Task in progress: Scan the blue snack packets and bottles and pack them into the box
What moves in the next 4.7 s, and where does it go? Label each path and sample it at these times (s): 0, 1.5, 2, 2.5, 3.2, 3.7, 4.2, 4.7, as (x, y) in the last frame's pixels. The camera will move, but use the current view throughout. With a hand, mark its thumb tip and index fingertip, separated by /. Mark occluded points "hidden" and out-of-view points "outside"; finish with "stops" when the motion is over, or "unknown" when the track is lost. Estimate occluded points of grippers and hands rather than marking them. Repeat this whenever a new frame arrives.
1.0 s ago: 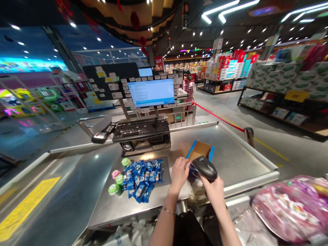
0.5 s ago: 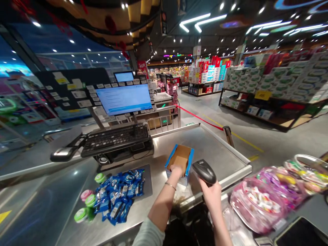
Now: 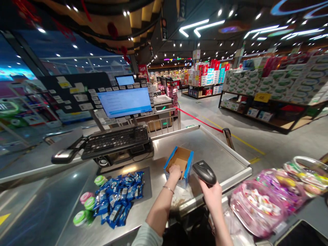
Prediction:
black barcode scanner: (205, 173) (162, 190) (159, 189) (156, 188) stops
blue snack packet: hidden (133, 191) (133, 191) (134, 191) (141, 212) (140, 214) hidden hidden
bunch of blue snack packets: (133, 189) (133, 189) (133, 189) (133, 189) (133, 189) (133, 189) (134, 202) (136, 197)
left hand: (183, 175)/(179, 165) (135, 191)/(129, 184) (131, 193)/(132, 187) (133, 193)/(129, 187) (141, 218)/(140, 206) (144, 216)/(138, 207) (134, 218)/(121, 207) (129, 215)/(128, 199)
right hand: (199, 176)/(201, 173) (157, 203)/(157, 197) unknown

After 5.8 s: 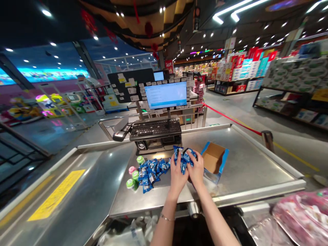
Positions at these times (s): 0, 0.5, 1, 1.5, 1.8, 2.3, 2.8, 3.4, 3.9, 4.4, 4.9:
bunch of blue snack packets: (184, 158) (208, 146) (207, 148) (215, 156) (214, 164) (214, 164) (214, 164) (214, 164) (214, 164) hidden hidden
bunch of blue snack packets: (160, 166) (160, 166) (160, 166) (160, 166) (160, 166) (158, 169) (157, 168) (164, 170) (171, 164) (212, 149) (212, 164)
left hand: (185, 167)/(180, 153) (211, 151)/(212, 141) (210, 155)/(211, 144) unknown
right hand: (191, 163)/(187, 152) (215, 149)/(214, 141) (217, 142)/(216, 141) (219, 149)/(216, 147) (204, 151)/(201, 149) (164, 169)/(165, 159) (162, 172)/(158, 161) (168, 174)/(166, 165) (176, 165)/(175, 156) (212, 144)/(215, 139) (209, 144)/(211, 142)

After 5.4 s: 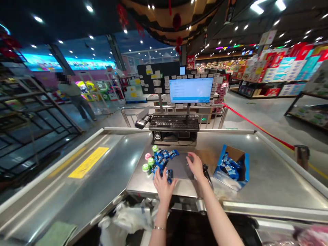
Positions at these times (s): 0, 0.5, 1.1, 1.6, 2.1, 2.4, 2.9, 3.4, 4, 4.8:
bunch of blue snack packets: (163, 166) (162, 167) (165, 168) (167, 167) (169, 170) (180, 162) (237, 148) (235, 151) (231, 152) (233, 154)
left hand: (174, 177)/(166, 168) (172, 178)/(160, 165) (173, 180)/(164, 166) (175, 178)/(163, 166) (172, 176)/(165, 164) (180, 171)/(176, 156) (235, 160)/(229, 142) (238, 165)/(230, 147) (229, 157)/(226, 143) (227, 155)/(229, 145)
right hand: (188, 157)/(188, 153) (162, 158)/(165, 151) (166, 166)/(167, 159) (166, 168)/(168, 158) unknown

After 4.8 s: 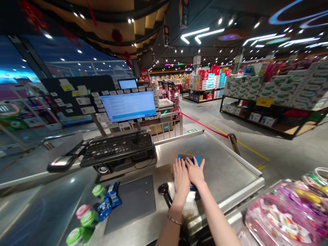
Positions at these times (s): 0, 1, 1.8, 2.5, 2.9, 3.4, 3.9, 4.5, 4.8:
bunch of blue snack packets: (190, 167) (189, 177) (189, 177) (189, 177) (189, 177) (189, 177) hidden hidden hidden
bunch of blue snack packets: (109, 201) (108, 201) (127, 210) (129, 213) (129, 219) (170, 171) (187, 171) (188, 167) (188, 167)
left hand: (184, 172)/(184, 160) (111, 216)/(107, 205) (130, 226)/(129, 212) (130, 223)/(128, 214) (130, 226)/(129, 218) (172, 181)/(171, 174) (193, 188)/(193, 177) (194, 179)/(192, 169) (187, 176)/(186, 173)
right hand: (188, 168)/(183, 161) (112, 202)/(109, 193) (134, 207)/(131, 202) (134, 211)/(129, 209) (135, 215)/(128, 209) (175, 173)/(171, 166) (193, 167)/(191, 160) (194, 167)/(194, 162) (191, 174)/(191, 171)

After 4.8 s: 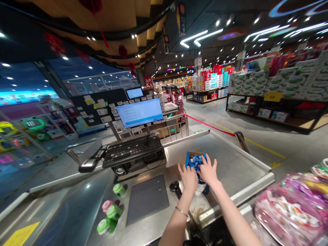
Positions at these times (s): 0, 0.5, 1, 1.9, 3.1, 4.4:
bunch of blue snack packets: (196, 164) (197, 166) (198, 173) (198, 173) (198, 173) hidden
pink bottle: (108, 206) (108, 206) (108, 206) hidden (117, 203) (195, 157)
green bottle: (119, 190) (119, 190) (119, 190) hidden (123, 212) (204, 159)
green bottle: (114, 213) (114, 213) (114, 213) (112, 219) (109, 220) (190, 172)
green bottle: (106, 226) (106, 226) (106, 226) hidden hidden (191, 181)
left hand: (195, 171)/(195, 170) (196, 175)/(195, 168) (175, 185)/(178, 181) (115, 216)/(103, 212) (112, 218)/(107, 217) (195, 171)/(190, 167)
right hand: (199, 170)/(199, 168) (203, 173)/(201, 171) (187, 170)/(184, 164) (99, 210)/(104, 204) (117, 204)/(118, 197) (200, 167)/(193, 156)

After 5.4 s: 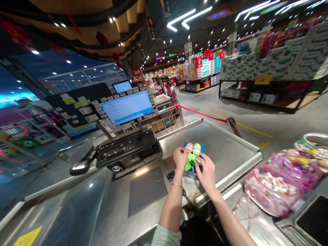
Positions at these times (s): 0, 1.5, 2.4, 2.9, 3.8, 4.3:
black barcode scanner: (171, 176) (181, 180) (168, 194) (169, 194) (172, 188) (171, 187)
green bottle: (189, 164) hidden (144, 193) (146, 193) (114, 216) (110, 211)
green bottle: (196, 160) (192, 170) stops
right hand: (197, 164)/(195, 160) (176, 183)/(178, 180) (171, 202)/(170, 196) (173, 202)/(172, 196) (171, 191)/(174, 190) (171, 189)/(175, 187)

